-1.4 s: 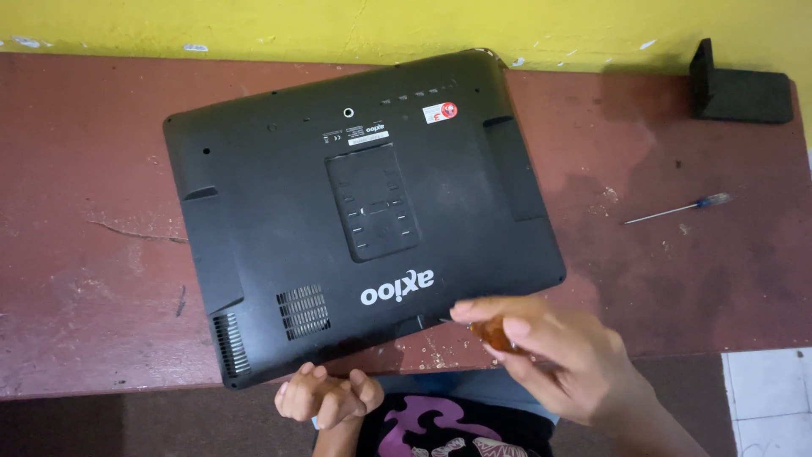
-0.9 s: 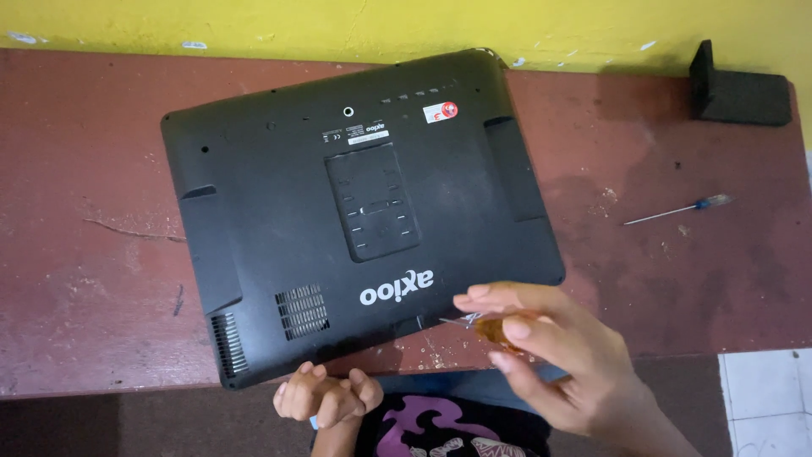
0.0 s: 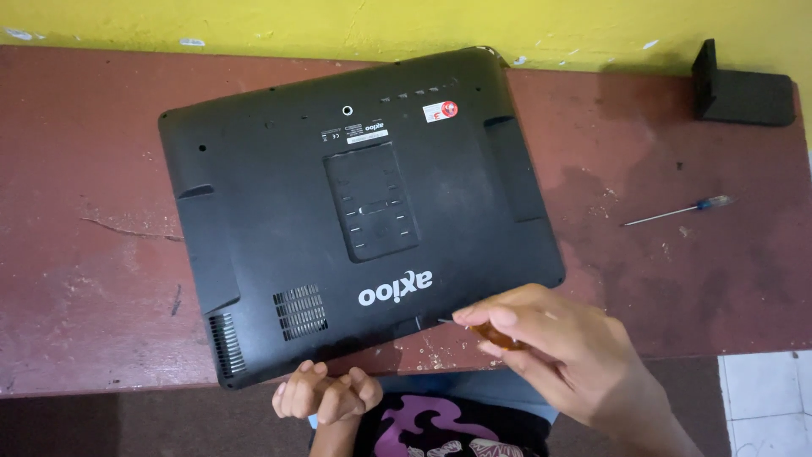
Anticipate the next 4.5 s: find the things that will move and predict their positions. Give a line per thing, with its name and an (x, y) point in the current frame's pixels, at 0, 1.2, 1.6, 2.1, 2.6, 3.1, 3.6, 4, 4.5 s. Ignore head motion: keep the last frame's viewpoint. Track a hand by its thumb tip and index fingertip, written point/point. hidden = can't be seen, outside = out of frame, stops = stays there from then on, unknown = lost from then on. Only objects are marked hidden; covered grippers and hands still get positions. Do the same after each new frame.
orange-handled screwdriver: (490, 333) (490, 328) (499, 335) (497, 329) (498, 346) (491, 349) (494, 348) (509, 372) (508, 373)
left hand: (343, 374)/(338, 389) (358, 392)/(341, 379) (356, 390)/(341, 378) (361, 392)/(341, 375) stops
right hand: (495, 338)/(466, 322) (477, 340)/(485, 305) (507, 344)/(472, 319) (485, 359)/(488, 307) (489, 364)/(479, 317) (505, 361)/(472, 325) (478, 367)/(499, 355) (508, 372)/(474, 349) (490, 374)/(489, 354)

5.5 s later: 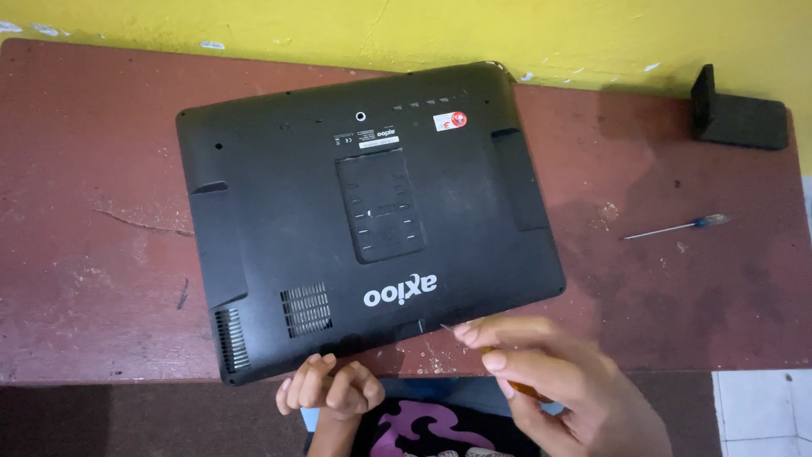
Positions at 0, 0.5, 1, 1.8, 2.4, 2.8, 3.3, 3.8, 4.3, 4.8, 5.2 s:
orange-handled screwdriver: (511, 380) (511, 356) (502, 368) (501, 367) (499, 361) (499, 348) (500, 366) (498, 375) (484, 360) (492, 371) (491, 363)
right hand: (507, 377)/(481, 358) (481, 379)/(490, 354) (509, 380)/(486, 356) (498, 367)/(487, 351) (506, 361)/(488, 341) (480, 367)/(486, 346) (485, 373)/(479, 365) (504, 374)/(483, 361) (468, 374)/(490, 368) (478, 388)/(474, 344) (509, 379)/(487, 355)

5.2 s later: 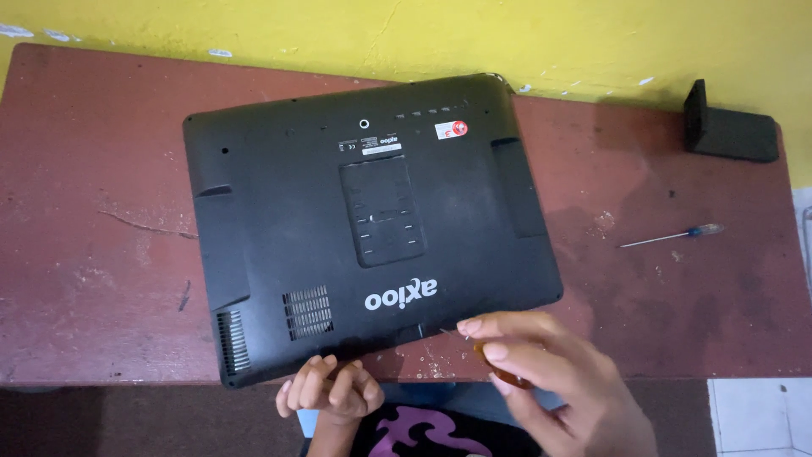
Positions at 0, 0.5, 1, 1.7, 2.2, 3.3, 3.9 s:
orange-handled screwdriver: (492, 363) (483, 362) (493, 378) (491, 376) (487, 359) (500, 361) (673, 361)
left hand: (364, 388)/(349, 374) (360, 389)/(347, 372) (363, 392)/(347, 371) (361, 389)/(347, 369) (360, 383)/(350, 368) (361, 385)/(349, 369) (356, 374)/(358, 364)
right hand: (510, 379)/(488, 354) (475, 375)/(510, 379) (487, 384)/(479, 362) (487, 379)/(471, 349) (494, 385)/(465, 361) (465, 376)/(484, 342) (709, 371)/(788, 364)

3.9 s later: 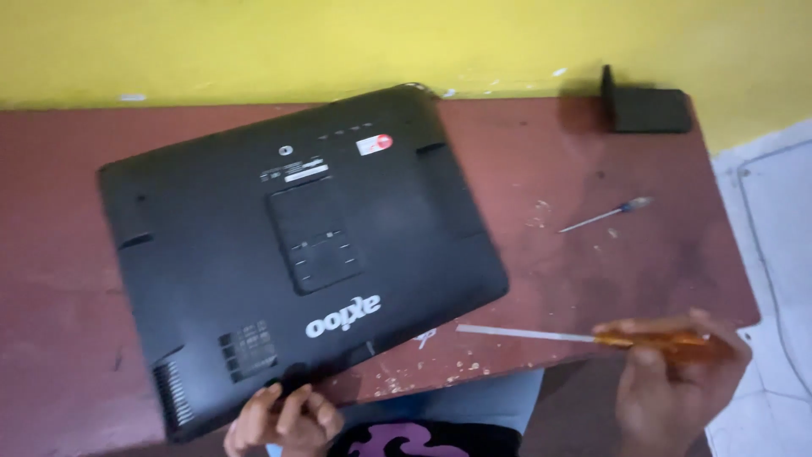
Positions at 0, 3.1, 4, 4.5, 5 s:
orange-handled screwdriver: (603, 339) (728, 212) (705, 235) (658, 325) (631, 352)
right hand: (637, 343)/(698, 326) (778, 217)/outside (767, 239)/(789, 224) (735, 319)/(744, 275) (700, 345)/(707, 299)

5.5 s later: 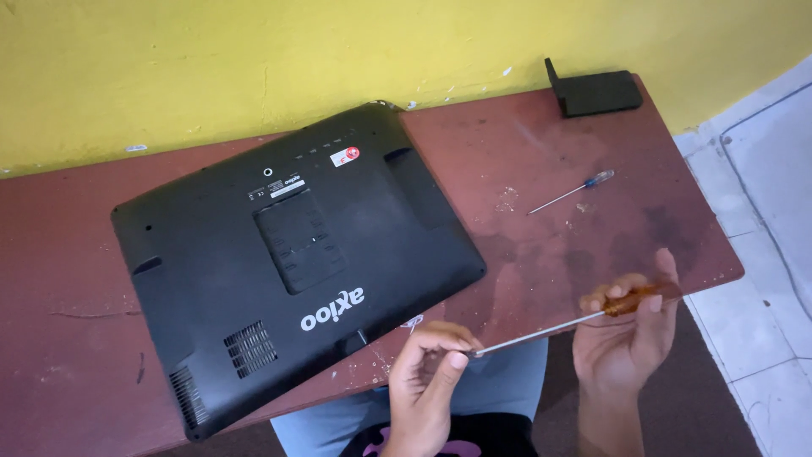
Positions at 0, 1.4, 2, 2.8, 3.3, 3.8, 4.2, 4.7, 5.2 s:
orange-handled screwdriver: (591, 316) (614, 341) (589, 316) (644, 246) (595, 218) (584, 219) (571, 219) (561, 217) (557, 224)
left hand: (460, 352)/(465, 351) (447, 337)/(453, 337) (449, 343)/(456, 339) (460, 292)/(411, 261) (453, 273)/(411, 254) stops
right hand: (654, 299)/(662, 257) (678, 350)/(727, 307) (641, 307)/(652, 269) (699, 233)/(720, 217) (626, 216)/(675, 165) (604, 224)/(650, 167) (587, 227)/(627, 169) (572, 227)/(613, 168) (562, 237)/(605, 178)

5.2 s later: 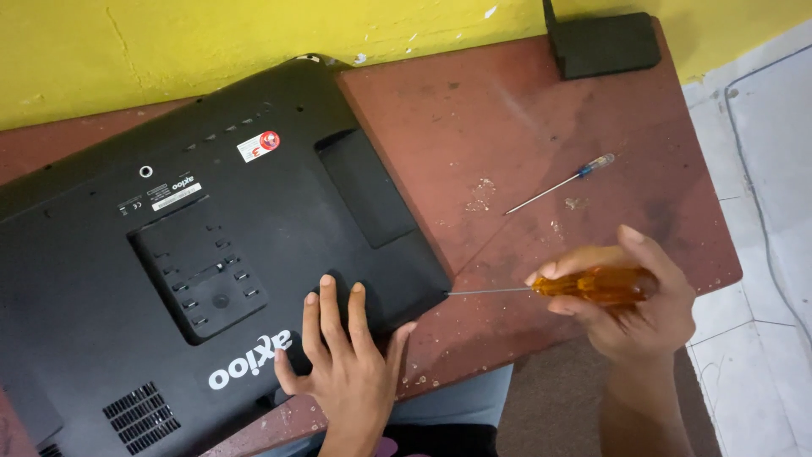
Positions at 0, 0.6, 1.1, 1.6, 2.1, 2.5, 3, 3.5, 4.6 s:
orange-handled screwdriver: (549, 287) (545, 289) (541, 296) (540, 305) (538, 306) (535, 312) (526, 318) (511, 329) (504, 312)
right hand: (554, 300)/(628, 234) (545, 307)/(615, 238) (539, 320)/(607, 247) (534, 330)/(605, 265) (535, 334)/(607, 275) (527, 339)/(600, 281) (511, 339)/(572, 289) (482, 339)/(517, 299) (480, 327)/(509, 307)

